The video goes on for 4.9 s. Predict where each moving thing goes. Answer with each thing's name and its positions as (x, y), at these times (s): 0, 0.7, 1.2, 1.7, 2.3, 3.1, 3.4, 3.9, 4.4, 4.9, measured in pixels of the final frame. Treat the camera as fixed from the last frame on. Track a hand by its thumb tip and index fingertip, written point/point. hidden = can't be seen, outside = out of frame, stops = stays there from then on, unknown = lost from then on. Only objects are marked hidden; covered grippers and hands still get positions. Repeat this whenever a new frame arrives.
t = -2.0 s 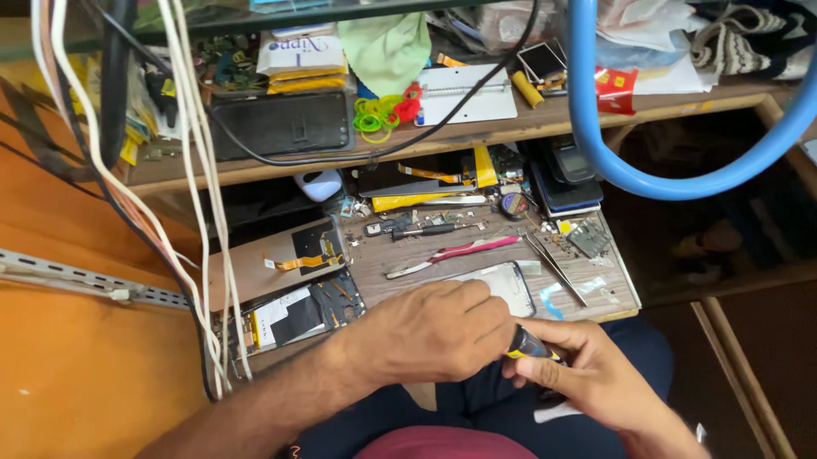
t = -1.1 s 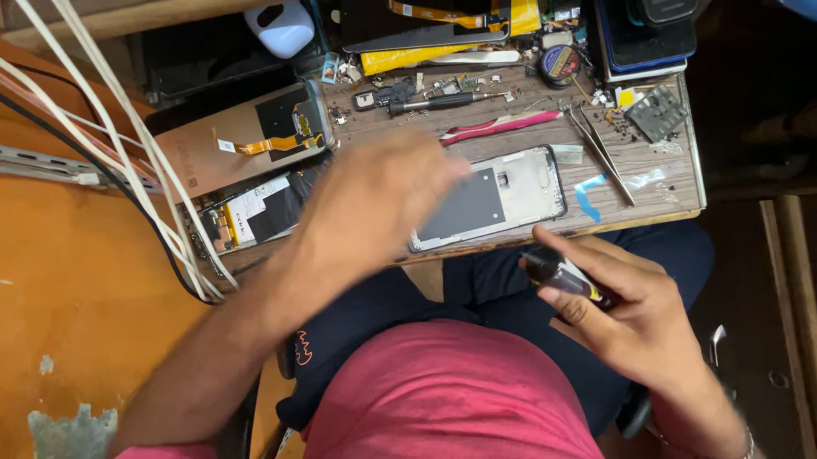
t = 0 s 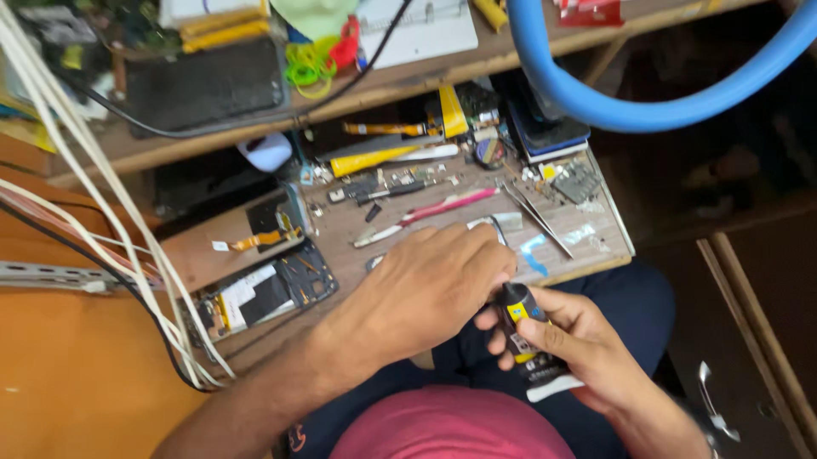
black and yellow glue tube: (530, 337) (542, 314) (570, 304) (577, 306) (544, 329) (541, 322) (543, 319) (539, 342) (543, 357) (530, 341)
crumpled light green rag: hidden hidden hidden hidden (475, 252) (479, 284) (483, 288) (500, 308) (504, 298) (479, 260)
left hand: (498, 284)/(498, 269) (474, 23)/outside unknown
right hand: (521, 323)/(492, 305) (543, 297)/(498, 270) (587, 288)/(527, 260) (587, 288)/(532, 258) (527, 342)/(521, 277) (525, 338)/(521, 276) (528, 335)/(521, 277) (523, 359)/(506, 296) (530, 354)/(501, 323) (521, 312)/(486, 299)

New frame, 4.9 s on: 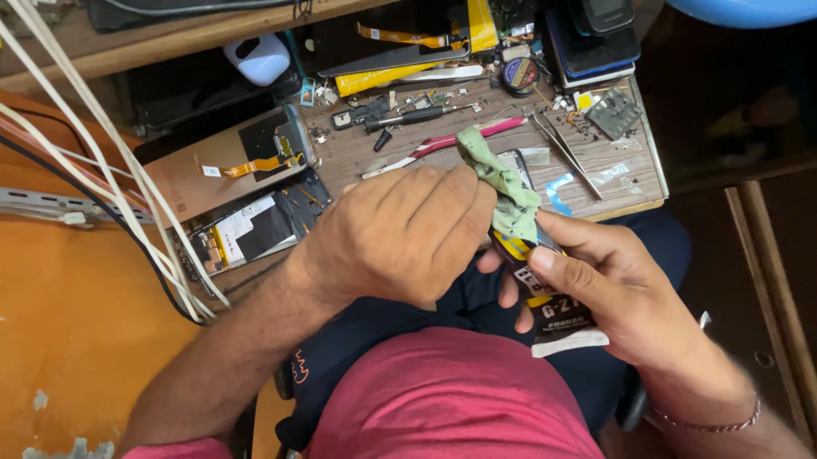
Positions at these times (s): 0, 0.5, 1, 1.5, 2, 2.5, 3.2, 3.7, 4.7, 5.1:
black and yellow glue tube: (543, 283) (541, 287) (561, 271) (569, 259) (578, 252) (558, 281) (562, 289) (564, 281) (599, 243) (599, 212)
crumpled light green rag: (503, 189) (488, 192) (497, 214) (498, 229) (501, 223) (515, 223) (329, 105) outside hidden hidden
silver phone frame with black panel: (513, 168) (513, 168) (513, 168) (513, 168) (513, 168) (513, 168) (513, 168) (513, 168) (513, 168) (471, 207)
left hand: (477, 207)/(477, 179) (464, 210)/(459, 184) (477, 229)/(471, 203) (478, 230)/(489, 216) (479, 222)/(488, 208) (484, 231)/(490, 202) (345, 155)/(344, 121) (163, 11)/outside (442, 255)/(435, 163) (451, 233)/(443, 184)
right hand: (537, 251)/(497, 237) (535, 256)/(494, 237) (535, 287)/(525, 223) (548, 286)/(540, 208) (568, 276)/(557, 205) (557, 263)/(515, 236) (571, 275)/(538, 243) (573, 270)/(543, 240) (575, 291)/(604, 190) (583, 233)/(584, 198)

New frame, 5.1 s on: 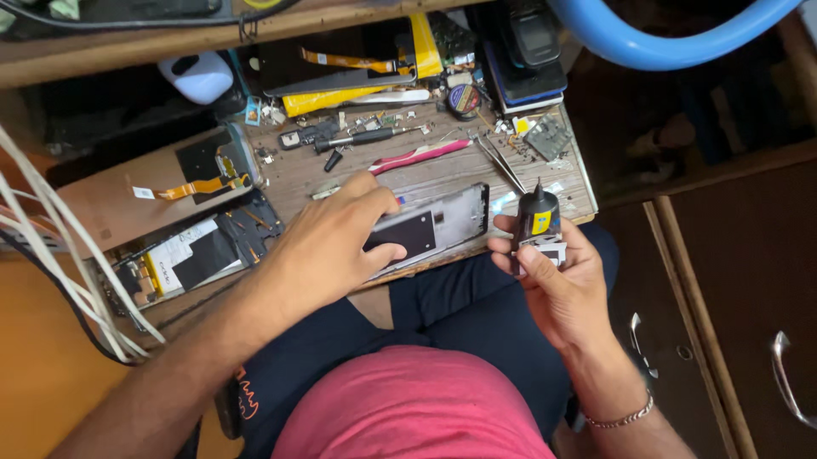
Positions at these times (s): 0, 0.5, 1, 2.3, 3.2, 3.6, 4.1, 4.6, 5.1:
black and yellow glue tube: (539, 229) (570, 208) (564, 176) (621, 221) outside outside outside outside outside
silver phone frame with black panel: (419, 232) (404, 194) (405, 265) (286, 355) outside outside outside outside outside
left hand: (402, 255)/(392, 206) (384, 198)/(389, 184) (371, 260)/(377, 228) (264, 281)/(351, 269) outside outside outside outside outside
right hand: (526, 250)/(525, 217) (550, 233)/(552, 198) (547, 196)/(545, 164) (593, 243)/(608, 187) outside outside outside outside outside

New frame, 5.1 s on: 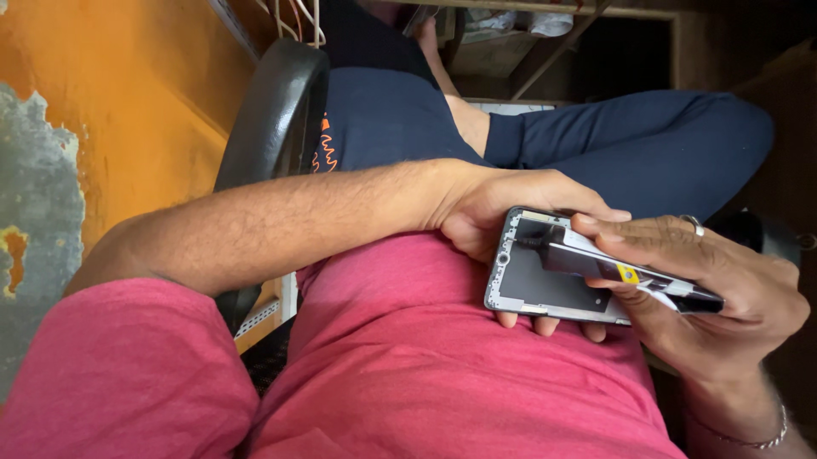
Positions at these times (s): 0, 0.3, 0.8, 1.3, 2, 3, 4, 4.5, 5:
left hand: (622, 204)/(614, 301) (619, 210)/(614, 300) (623, 208)/(615, 301) (619, 212)/(612, 300) (614, 219)/(625, 301) (611, 218)/(625, 298) (621, 207)/(623, 298) (616, 214)/(619, 295) (609, 209)/(617, 294)
right hand: (604, 264)/(626, 234) (606, 256)/(625, 225) (605, 249)/(624, 221) (604, 249)/(622, 220) (605, 246)/(624, 214) (606, 239)/(622, 212) (617, 245)/(627, 210) (608, 250)/(630, 214) (619, 248)/(638, 215)

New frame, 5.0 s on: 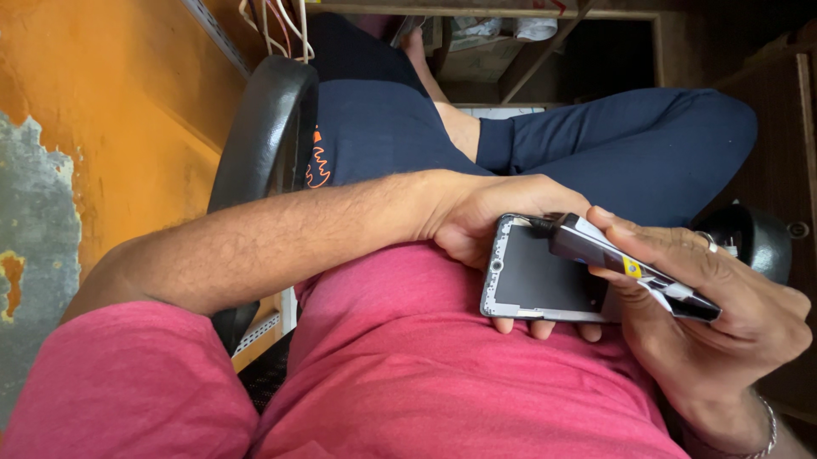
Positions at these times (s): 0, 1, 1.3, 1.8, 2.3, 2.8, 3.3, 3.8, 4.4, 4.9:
black and yellow glue tube: (624, 266) (651, 272) (661, 272) outside (676, 281) (644, 272) (641, 272) (651, 272) (667, 270) (676, 269)
left hand: (601, 214)/(612, 299) (608, 226)/(617, 300) (609, 221)/(618, 304) (616, 209)/(630, 293) (610, 210)/(626, 301) (615, 214)/(619, 299) (613, 215)/(623, 296) (612, 210)/(619, 297) (610, 206)/(616, 298) (605, 201)/(620, 291)
right hand: (613, 252)/(630, 219) (639, 260)/(651, 220) (649, 258)/(660, 217) outside/(812, 251) (638, 279)/(677, 236) (605, 260)/(650, 219) (603, 265)/(648, 220) (612, 261)/(651, 216) (622, 261)/(664, 211) (628, 256)/(666, 210)

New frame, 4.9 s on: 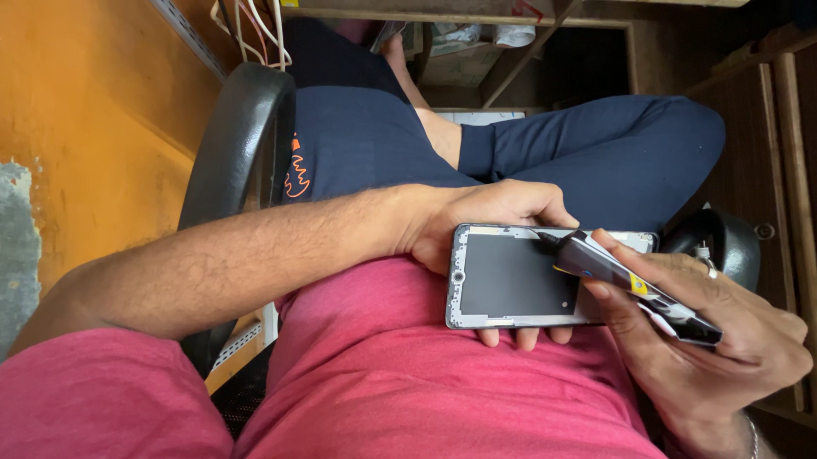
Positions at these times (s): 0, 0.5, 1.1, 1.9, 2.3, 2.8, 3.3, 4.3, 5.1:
black and yellow glue tube: (631, 286) (640, 284) (656, 285) (661, 284) (664, 285) (666, 287) (668, 286) (674, 290) (691, 292)
right hand: (588, 273)/(622, 231) (600, 271)/(630, 232) (617, 265)/(650, 229) (625, 269)/(667, 234) (629, 271)/(670, 233) (631, 273)/(671, 234) (631, 273)/(673, 232) (641, 281)/(681, 243) (656, 285)/(698, 247)

